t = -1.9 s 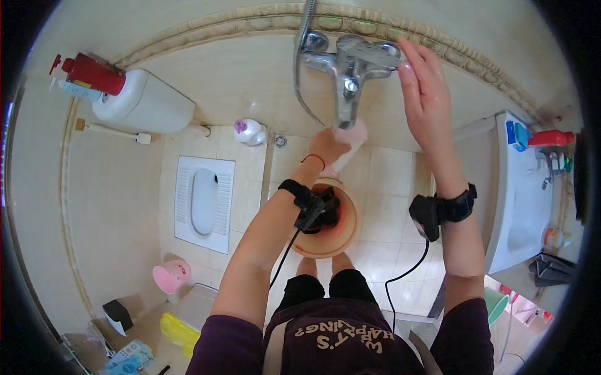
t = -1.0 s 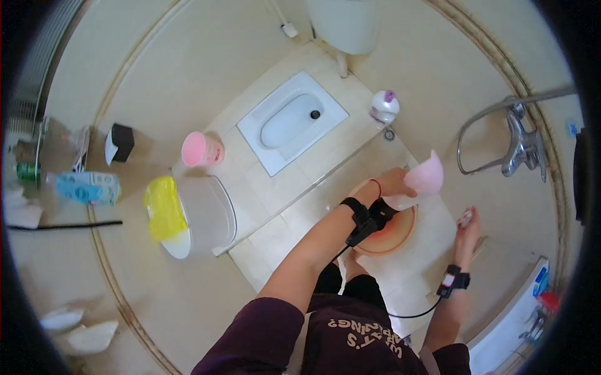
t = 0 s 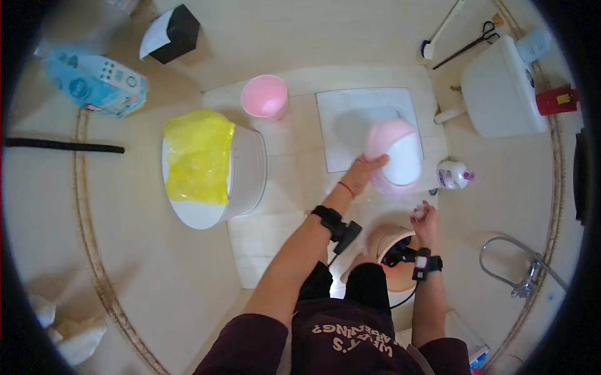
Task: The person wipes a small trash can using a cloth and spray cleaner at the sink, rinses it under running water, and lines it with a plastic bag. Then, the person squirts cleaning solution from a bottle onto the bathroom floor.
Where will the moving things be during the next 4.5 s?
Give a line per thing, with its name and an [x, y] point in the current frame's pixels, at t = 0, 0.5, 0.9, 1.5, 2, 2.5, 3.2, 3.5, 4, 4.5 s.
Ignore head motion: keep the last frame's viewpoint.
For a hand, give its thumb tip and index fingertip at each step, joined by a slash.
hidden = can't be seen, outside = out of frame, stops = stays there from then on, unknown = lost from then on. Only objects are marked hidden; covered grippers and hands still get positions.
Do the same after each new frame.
pink and white swing lid of trash can: [393, 157] [355, 129] [317, 139] [297, 167] [293, 175] stops
yellow plastic bag: [199, 157] [199, 157] [199, 157] [199, 157] [193, 160] [186, 157] [270, 123] [281, 87] [262, 103] [254, 102]
crumpled white wipe: [420, 212] [394, 165] [373, 153] [353, 160] [294, 157] [170, 156] hidden hidden hidden hidden
left hand: [387, 157]/[388, 153] [349, 135]/[351, 130] [314, 144]/[315, 144] [283, 179]/[284, 182] [170, 193]/[163, 193] [178, 191]/[170, 184] [253, 142]/[246, 131] [239, 109]/[232, 105] [254, 138]/[243, 140] [244, 117]/[237, 117]
right hand: [429, 203]/[424, 201] [397, 145]/[389, 154] [368, 144]/[368, 148] [345, 156]/[349, 158] [284, 140]/[289, 141] [171, 162]/[166, 153] [261, 124]/[259, 119] [270, 82]/[270, 75] [259, 110]/[261, 110] [259, 91]/[259, 90]

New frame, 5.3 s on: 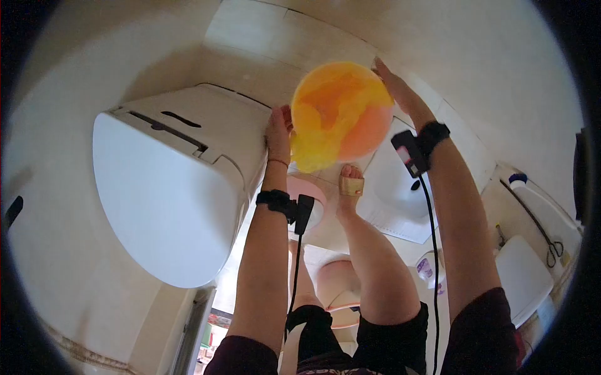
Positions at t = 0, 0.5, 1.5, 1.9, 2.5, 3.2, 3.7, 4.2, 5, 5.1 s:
pink and white swing lid of trash can: [310, 199] [310, 199] [310, 199] [310, 199] [295, 215] [358, 147] [351, 130] [353, 132] [376, 145] [376, 145]
yellow plastic bag: [336, 114] [354, 131] [349, 129] [347, 158] stops
left hand: [281, 108]/[291, 108] [333, 180]/[329, 169] [284, 217]/[276, 203] [266, 215]/[263, 214] [260, 220]/[269, 215] [328, 170]/[313, 161] [307, 145]/[304, 143] [333, 166]/[324, 156] [183, 275]/[181, 262] [180, 276]/[179, 263]
right hand: [376, 63]/[368, 71] [389, 130]/[387, 112] [406, 122]/[403, 124] [355, 191]/[356, 192] [313, 192]/[318, 192] [404, 92]/[383, 105] [406, 94]/[413, 94] [381, 111]/[408, 87] [230, 255]/[241, 242] [219, 263]/[233, 252]

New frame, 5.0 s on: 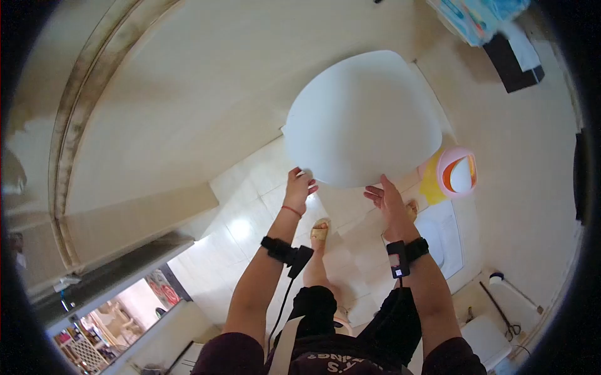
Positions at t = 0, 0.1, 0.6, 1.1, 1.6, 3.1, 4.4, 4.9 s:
white portable toilet with lid: [362, 120] [362, 120] [348, 122] [358, 120] [364, 118] [353, 134] [319, 143] [332, 156]
left hand: [307, 174]/[301, 167] [310, 171]/[303, 166] [377, 219]/[356, 179] [328, 252]/[328, 238] [305, 183]/[298, 178] [270, 129]/[261, 124] [240, 183]/[240, 182] [256, 228]/[252, 232]
right hand: [385, 175]/[376, 180] [382, 173]/[373, 180] [426, 159]/[413, 175] [431, 159]/[417, 175] [394, 175]/[386, 185] [408, 167]/[408, 159] [423, 167]/[416, 166] [450, 190]/[446, 194]

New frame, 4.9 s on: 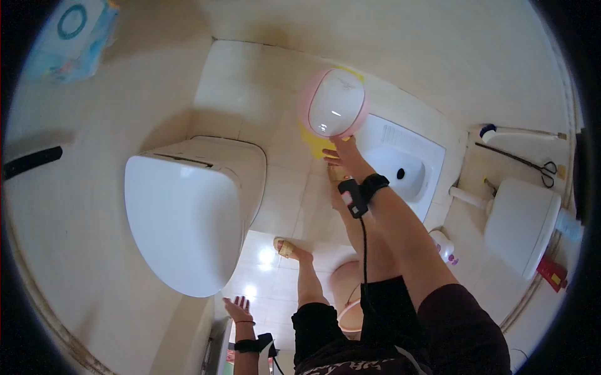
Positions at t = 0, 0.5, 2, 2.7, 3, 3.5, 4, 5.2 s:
pink and white swing lid of trash can: [335, 103] [335, 100] [276, 284] [239, 288] [239, 288] [239, 288] hidden hidden
small pink trash can: [324, 127] [320, 126] [295, 272] [245, 270] [245, 270] [245, 270] hidden hidden
left hand: [222, 298]/[229, 298] [248, 289]/[251, 288] [257, 349]/[257, 348] [235, 338]/[236, 338] [235, 335]/[235, 335] [303, 325]/[299, 321] [304, 324]/[301, 317] outside
right hand: [332, 132]/[337, 134] [331, 125]/[332, 129] [293, 284]/[299, 277] [306, 300]/[309, 299] [347, 321]/[347, 321] [363, 355]/[363, 352] outside outside

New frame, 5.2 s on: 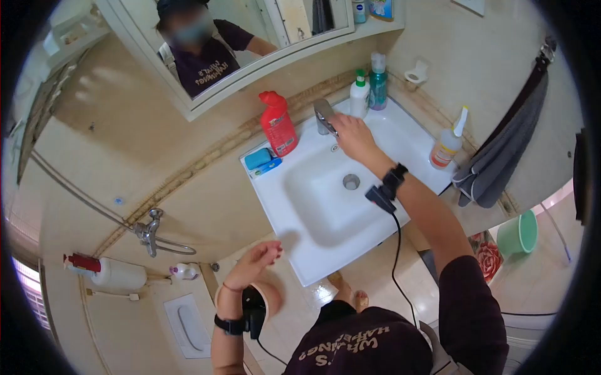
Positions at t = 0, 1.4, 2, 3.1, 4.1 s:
red cleaner bottle: [278, 125] [278, 125] [278, 125] [294, 131] [220, 336]
small red bottle cap: [264, 96] [264, 96] [264, 96] [258, 105] [194, 371]
left hand: [274, 250]/[279, 245] [339, 154]/[344, 151] [316, 149]/[305, 145] [276, 103]/[275, 105] [195, 369]/[192, 363]
right hand: [339, 138]/[335, 124] [331, 113]/[325, 105] [342, 149]/[338, 152] [320, 150]/[314, 117] [230, 339]/[221, 334]

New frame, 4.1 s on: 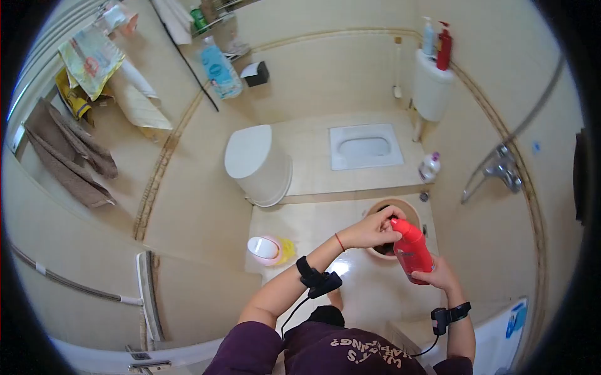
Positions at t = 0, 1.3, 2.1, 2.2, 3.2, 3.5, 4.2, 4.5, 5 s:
red cleaner bottle: [412, 251] [323, 115] [283, 93] [278, 97] [295, 91] [325, 71] [342, 65] [387, 71] [401, 69]
small red bottle cap: [394, 223] [251, 190] [256, 164] [259, 158] [248, 139] [244, 138] [269, 114] [275, 120] [287, 101]
left hand: [402, 231]/[404, 223] [251, 186]/[254, 196] [260, 161]/[261, 169] [262, 155]/[264, 162] [254, 137]/[254, 144] [251, 137]/[249, 144] [274, 115]/[270, 120] [281, 121]/[276, 127] [292, 104]/[287, 108]
right hand: [414, 275]/[417, 258] [328, 111]/[331, 109] [286, 86]/[288, 85] [282, 87]/[283, 87] [299, 82]/[301, 82] [323, 67]/[327, 67] [349, 59]/[350, 59] [386, 67]/[389, 68] [398, 66]/[403, 68]

